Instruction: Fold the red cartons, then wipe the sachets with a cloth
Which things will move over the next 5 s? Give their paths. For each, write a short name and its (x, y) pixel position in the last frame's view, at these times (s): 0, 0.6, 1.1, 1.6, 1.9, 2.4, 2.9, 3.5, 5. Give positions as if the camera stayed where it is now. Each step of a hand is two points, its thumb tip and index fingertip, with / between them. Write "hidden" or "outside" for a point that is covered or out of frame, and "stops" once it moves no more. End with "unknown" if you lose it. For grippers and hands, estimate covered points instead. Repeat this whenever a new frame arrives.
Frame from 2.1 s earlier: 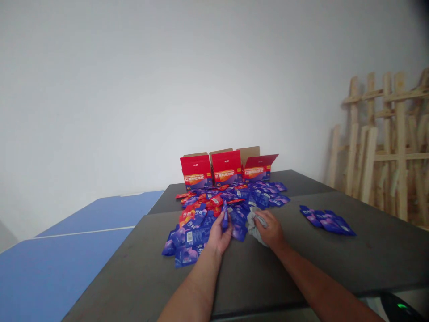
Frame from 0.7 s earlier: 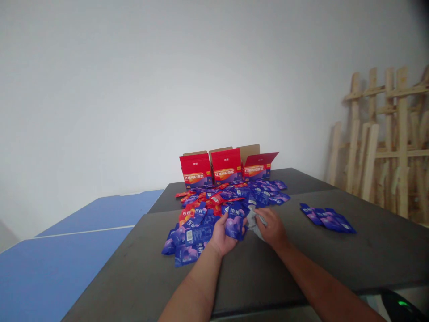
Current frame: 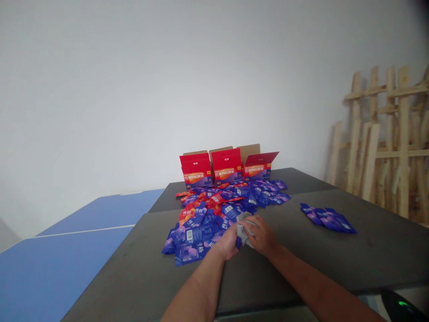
grey cloth: (243, 229) (253, 227) (252, 235) (252, 235) (252, 235) (252, 235) (252, 235) (252, 235) (252, 227)
purple sachet: (239, 241) (233, 223) (238, 224) (271, 207) (307, 216) (312, 220) stops
purple sachet: (281, 198) (281, 198) (281, 198) (281, 198) (281, 198) (281, 198) (280, 196) (268, 221) (242, 230)
left hand: (243, 219)/(250, 225) (233, 220)/(242, 216) (236, 218)/(238, 215) (246, 222)/(248, 217) (246, 222)/(250, 219) (251, 233)/(254, 225) (251, 236)/(254, 226) (243, 220)/(246, 218) (242, 220)/(248, 228)
right hand: (246, 229)/(238, 223) (252, 218)/(249, 212) (246, 224)/(244, 221) (275, 203)/(274, 206) (310, 216)/(314, 214) (275, 209)/(278, 203) (275, 202)/(274, 202) (270, 195)/(268, 200) (252, 219)/(247, 211)

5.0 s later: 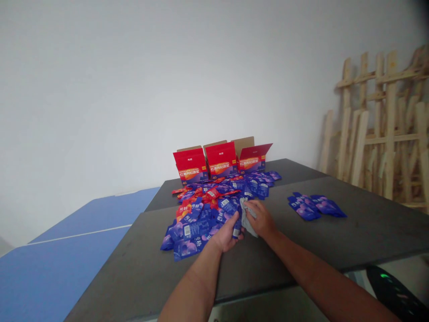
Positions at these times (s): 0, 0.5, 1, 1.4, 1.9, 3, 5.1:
grey cloth: (247, 219) (243, 220) (243, 219) (250, 213) (237, 229) (232, 234) (252, 227)
purple sachet: (237, 223) (227, 214) (236, 225) (231, 214) (228, 217) (228, 217) (307, 199)
left hand: (238, 213)/(244, 220) (224, 205)/(234, 211) (239, 212)/(243, 218) (233, 210)/(234, 206) (230, 208)/(230, 203) (225, 205)/(240, 212) unknown
right hand: (248, 211)/(242, 204) (247, 213)/(241, 205) (247, 213)/(240, 205) (254, 203)/(251, 198) (239, 226)/(230, 223) (236, 231)/(227, 228) (303, 194)/(309, 195)

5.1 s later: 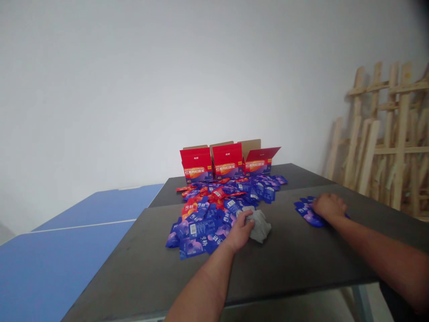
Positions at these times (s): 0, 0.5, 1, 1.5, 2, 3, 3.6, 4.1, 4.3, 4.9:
grey cloth: (259, 226) (259, 226) (259, 226) (259, 226) (253, 229) (254, 224) (258, 221) (246, 226) (253, 222) (258, 220)
red sachet: (239, 194) (239, 195) (245, 193) (246, 220) (236, 215) (244, 230) (237, 220) (240, 231) (242, 230) (229, 212)
right hand: (310, 200)/(316, 202) (242, 196)/(241, 193) (252, 190)/(250, 192) (260, 214)/(252, 211) (248, 223)/(246, 209) (255, 223)/(248, 216) (261, 217)/(257, 211) (250, 230)/(241, 225) (256, 220)/(248, 214) (262, 215)/(256, 209)

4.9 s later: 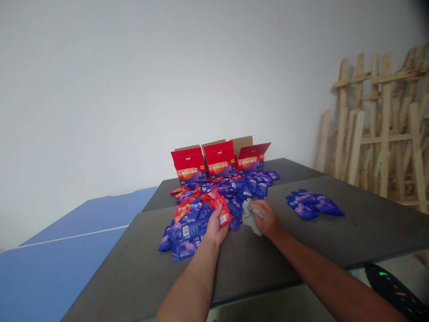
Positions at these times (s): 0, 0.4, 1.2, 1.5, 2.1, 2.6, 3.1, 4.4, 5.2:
grey cloth: (250, 217) (236, 228) (256, 215) (239, 232) (252, 220) (251, 221) (250, 228) stops
red sachet: (223, 211) (231, 210) (237, 220) (232, 217) (240, 228) (230, 215) (239, 216) (342, 206) (347, 208)
left hand: (223, 205)/(225, 205) (229, 205)/(240, 206) (233, 208)/(243, 213) (228, 206)/(240, 217) (243, 213)/(247, 224) (228, 207)/(236, 207) (236, 208)/(238, 205) (246, 219)/(243, 213) (247, 220)/(244, 214)
right hand: (254, 212)/(248, 206) (237, 232)/(232, 227) (256, 206)/(253, 203) (239, 230)/(234, 225) (250, 210)/(246, 208) (248, 211)/(246, 208) (244, 217)/(245, 219) (311, 195)/(300, 197) (256, 197)/(256, 197)

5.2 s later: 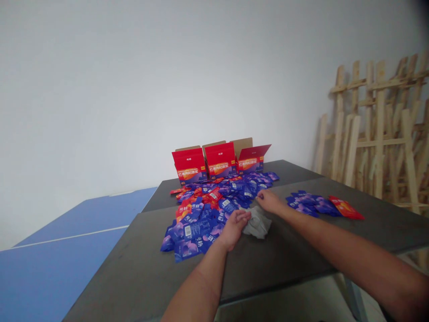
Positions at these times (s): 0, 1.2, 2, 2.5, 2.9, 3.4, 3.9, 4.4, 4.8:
grey cloth: (258, 224) (258, 224) (255, 228) (257, 215) (253, 221) (252, 220) (252, 221) (257, 216) (245, 228)
purple sachet: (227, 204) (230, 198) (235, 211) (233, 211) (240, 219) (236, 223) (238, 224) (235, 219) (236, 216)
left hand: (249, 220)/(245, 214) (249, 219)/(246, 214) (238, 211)/(234, 203) (231, 206)/(230, 202) (240, 210)/(242, 207) (235, 209)/(244, 211) (237, 210)/(245, 217) (230, 206)/(240, 213) (237, 210)/(243, 220)
right hand: (257, 198)/(257, 198) (228, 202)/(231, 200) (246, 213)/(244, 202) (252, 212)/(250, 207) (247, 221)/(241, 217) (247, 222)/(240, 216) (243, 222)/(237, 216) (250, 214)/(245, 209) (239, 235)/(232, 229)

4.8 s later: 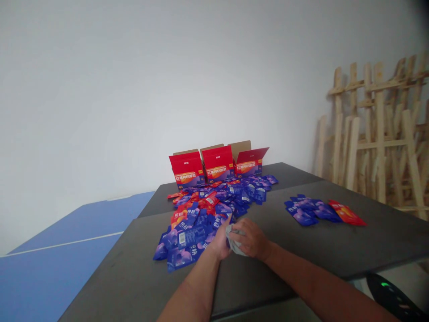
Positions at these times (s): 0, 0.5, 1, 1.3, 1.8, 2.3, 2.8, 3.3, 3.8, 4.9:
grey cloth: (235, 240) (250, 223) (244, 230) (241, 236) (250, 223) (233, 243) (247, 225) (240, 234) (238, 235) (247, 238)
purple sachet: (231, 224) (232, 232) (225, 220) (229, 224) (236, 230) (228, 224) (234, 232) (227, 225) (230, 235) (234, 221)
left hand: (233, 216)/(240, 227) (234, 219)/(240, 228) (223, 211)/(225, 209) (230, 213)/(233, 213) (239, 220)/(242, 218) (223, 211)/(239, 221) (235, 217)/(243, 225) (226, 211)/(235, 220) (237, 216)/(245, 224) (234, 216)/(230, 215)
right hand: (236, 242)/(227, 237) (249, 212)/(246, 209) (242, 225)/(238, 220) (238, 235)/(232, 229) (249, 215)/(246, 210) (234, 247)/(227, 243) (246, 217)/(242, 212) (239, 232)/(233, 226) (239, 234)/(232, 227) (242, 224)/(244, 228)

